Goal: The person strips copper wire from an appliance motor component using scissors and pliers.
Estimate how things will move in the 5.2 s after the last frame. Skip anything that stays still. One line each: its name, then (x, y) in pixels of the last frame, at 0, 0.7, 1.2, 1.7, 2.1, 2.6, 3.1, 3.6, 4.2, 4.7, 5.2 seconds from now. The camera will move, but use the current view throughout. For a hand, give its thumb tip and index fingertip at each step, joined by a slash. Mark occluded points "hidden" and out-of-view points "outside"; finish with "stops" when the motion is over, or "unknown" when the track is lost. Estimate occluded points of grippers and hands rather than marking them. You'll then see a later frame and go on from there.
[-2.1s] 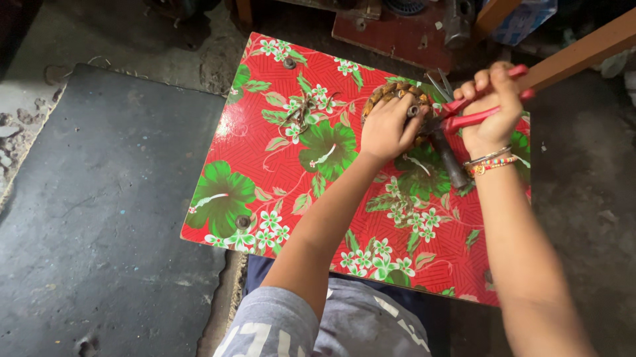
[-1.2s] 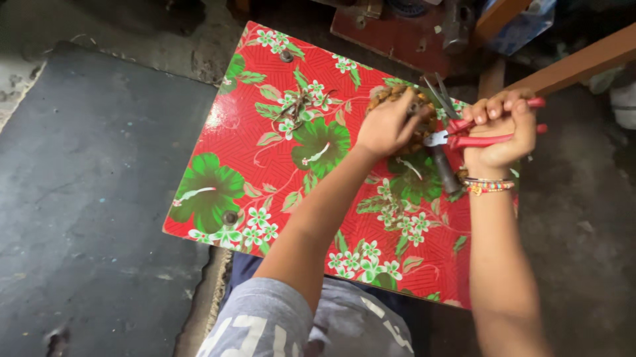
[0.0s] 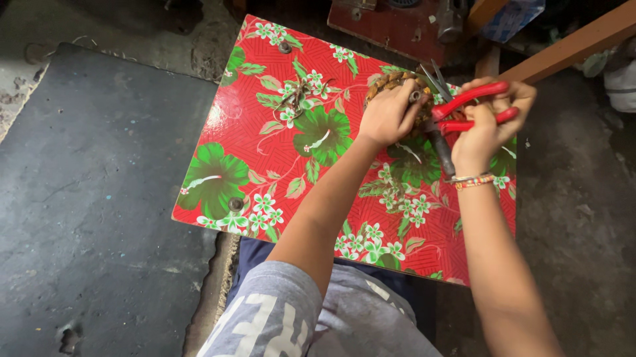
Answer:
red-handled cutting pliers: (457, 113) (447, 110) (447, 109) (454, 115) (460, 116) (460, 118) (438, 131) (471, 122) (482, 120) (469, 115) (463, 114)
round copper-wound motor stator: (402, 101) (404, 104) (405, 104) (402, 104) (402, 104) (403, 104) (399, 104) (403, 114) stops
right hand: (474, 101)/(502, 89) (463, 114)/(464, 72) (457, 121)/(444, 77) (465, 112)/(467, 101) (482, 109)/(497, 78) (511, 87)/(494, 90) (447, 117)/(439, 117) (528, 98)/(508, 93) (529, 111)/(541, 94) (512, 108)/(521, 82) (496, 107)/(500, 83)

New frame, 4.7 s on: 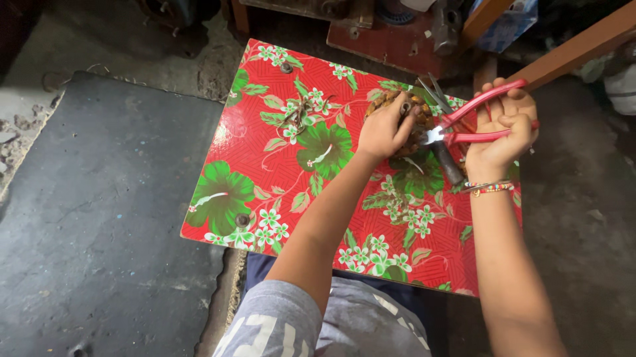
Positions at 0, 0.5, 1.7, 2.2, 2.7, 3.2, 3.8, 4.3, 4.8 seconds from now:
red-handled cutting pliers: (465, 126) (459, 125) (458, 133) (470, 134) (470, 140) (502, 142) (447, 119) (446, 123) (451, 123)
left hand: (416, 113)/(407, 97) (416, 114)/(407, 102) (417, 116)/(407, 106) (420, 125)/(416, 111) (422, 122)/(413, 110) (417, 116)/(408, 98) (419, 120)/(409, 112) (420, 119)/(411, 110) (415, 117)/(407, 104)
right hand: (507, 118)/(514, 93) (491, 117)/(494, 95) (474, 110)/(491, 104) (558, 109)/(515, 124) (548, 107)/(518, 123) (561, 116)/(577, 102) (467, 84)/(496, 77) (475, 96)/(460, 100) (509, 95)/(480, 95)

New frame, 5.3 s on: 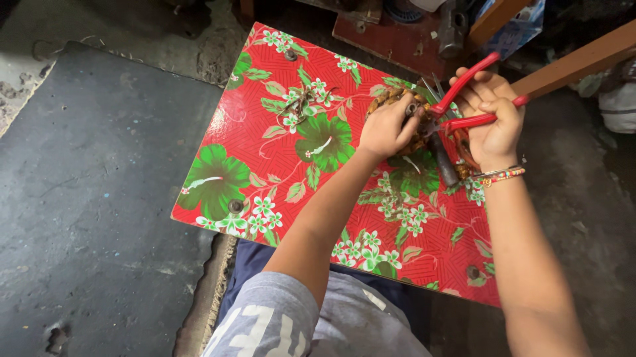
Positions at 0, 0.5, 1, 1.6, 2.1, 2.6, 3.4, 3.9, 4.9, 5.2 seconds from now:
red-handled cutting pliers: (455, 112) (453, 118) (457, 123) (608, 131) (481, 125) (464, 109) (443, 111) (438, 111) stops
left hand: (420, 114)/(411, 104) (422, 119)/(414, 108) (425, 120)/(414, 114) (420, 110)/(412, 103) (419, 113)/(408, 109) (421, 114)/(410, 110) (413, 120)/(409, 97) (399, 119)/(401, 93) (400, 120)/(401, 90) (403, 123)/(405, 94)
right hand: (489, 103)/(480, 75) (473, 116)/(483, 78) (515, 92)/(479, 98) outside/(602, 140) (540, 96)/(535, 99) (501, 86)/(489, 73) (461, 119)/(440, 75) (458, 115)/(430, 74) (452, 110)/(428, 69) (454, 111)/(426, 72)

